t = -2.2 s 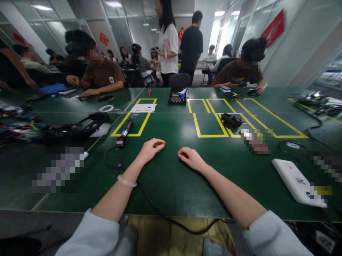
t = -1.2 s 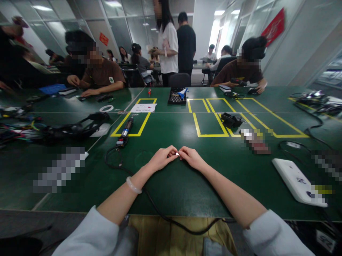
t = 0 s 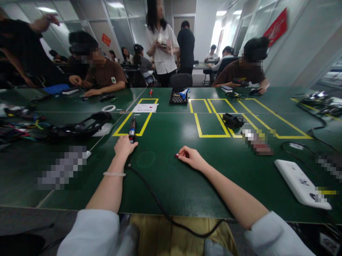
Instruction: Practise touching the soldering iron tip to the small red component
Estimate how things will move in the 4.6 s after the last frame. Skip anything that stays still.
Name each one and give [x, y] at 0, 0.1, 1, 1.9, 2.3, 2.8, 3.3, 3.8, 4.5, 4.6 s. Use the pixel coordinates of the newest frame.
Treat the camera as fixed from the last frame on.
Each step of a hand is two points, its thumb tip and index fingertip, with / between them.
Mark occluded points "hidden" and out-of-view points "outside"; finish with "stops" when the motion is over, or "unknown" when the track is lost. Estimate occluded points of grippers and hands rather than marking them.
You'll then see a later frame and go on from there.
black and blue corded soldering iron: [132, 132] [136, 132] [182, 142] [177, 139] [147, 130] [130, 130] stops
left hand: [138, 142]/[131, 138] [142, 143]/[135, 138] [178, 158]/[180, 145] [175, 153]/[174, 142] [146, 142]/[143, 136] [130, 141]/[124, 135] [148, 138]/[148, 137] [178, 157]/[181, 148] [179, 155]/[180, 152] [179, 154]/[179, 153]

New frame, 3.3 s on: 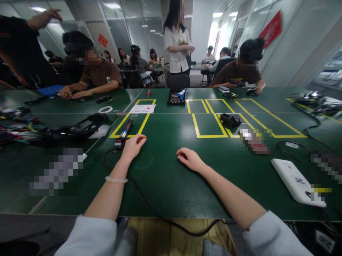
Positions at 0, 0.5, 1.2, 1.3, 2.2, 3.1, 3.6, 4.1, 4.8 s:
black and blue corded soldering iron: [124, 134] [124, 134] [124, 134] [124, 134] [124, 134] [154, 136] [174, 142] stops
left hand: [145, 140]/[146, 138] [175, 158]/[178, 149] [176, 156]/[177, 153] [176, 155]/[177, 154] [141, 140]/[135, 132] [157, 149]/[153, 139] [174, 158]/[174, 145] stops

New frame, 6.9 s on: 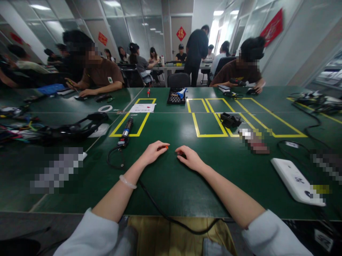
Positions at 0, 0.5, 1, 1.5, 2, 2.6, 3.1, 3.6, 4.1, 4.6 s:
black and blue corded soldering iron: [126, 133] [126, 133] [126, 133] [126, 133] [126, 131] [132, 133] [171, 139] [176, 142] [176, 141] [146, 133]
small red component: [167, 147] [175, 156] [177, 153] [176, 153] [175, 153] [174, 154] [177, 152] [177, 153] hidden hidden
left hand: [167, 148]/[169, 145] [175, 155]/[178, 148] [177, 155]/[178, 153] [176, 155]/[177, 154] [135, 137]/[126, 130] [139, 143]/[132, 139] [170, 155]/[168, 142] [175, 158]/[175, 145] [175, 155]/[174, 143] [146, 144]/[142, 135]

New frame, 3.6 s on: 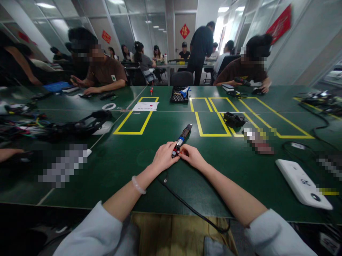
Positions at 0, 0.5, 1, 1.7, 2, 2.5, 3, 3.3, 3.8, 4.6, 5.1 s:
black and blue corded soldering iron: [181, 141] [180, 140] [150, 131] [129, 130] [129, 130] [129, 130] [129, 130] [129, 130] [129, 130] [154, 132] [181, 141]
left hand: [178, 156]/[179, 143] [179, 153]/[178, 142] [150, 142]/[146, 133] [131, 139]/[128, 137] [144, 135]/[144, 134] [179, 155]/[182, 147] [179, 155]/[181, 152] [177, 150]/[178, 151] [133, 139]/[126, 133] [155, 145]/[152, 136] [176, 157]/[178, 143]

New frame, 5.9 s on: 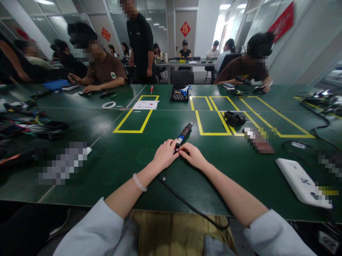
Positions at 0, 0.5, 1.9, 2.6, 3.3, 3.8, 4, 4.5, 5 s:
black and blue corded soldering iron: [181, 139] [160, 129] [130, 128] [130, 128] [130, 128] [130, 127] [131, 127] [160, 132] [180, 140]
left hand: [179, 152]/[178, 140] [159, 140]/[155, 131] [177, 151]/[180, 144] [180, 153]/[184, 146] [168, 141]/[169, 141] [134, 137]/[127, 133] [137, 137]/[129, 133] [160, 145]/[158, 136] [176, 156]/[178, 144]

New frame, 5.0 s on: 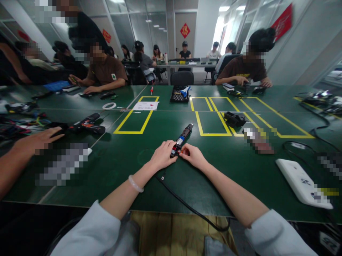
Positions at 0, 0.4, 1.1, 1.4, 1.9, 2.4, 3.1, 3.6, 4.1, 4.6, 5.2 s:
black and blue corded soldering iron: [181, 141] [182, 141] [177, 137] [157, 129] [135, 128] [135, 127] [135, 127] [135, 127] [135, 127] [134, 128] [138, 128]
small red component: [181, 151] hidden hidden hidden hidden [133, 132] [180, 153] [180, 151] [179, 151] stops
left hand: [176, 157]/[178, 145] [180, 159]/[181, 143] [175, 150]/[173, 138] [155, 140]/[152, 131] [136, 137]/[131, 130] [136, 133]/[135, 132] [180, 155]/[182, 149] [181, 155]/[182, 151] [173, 146]/[175, 146] [136, 139]/[130, 134] [141, 141]/[135, 133]

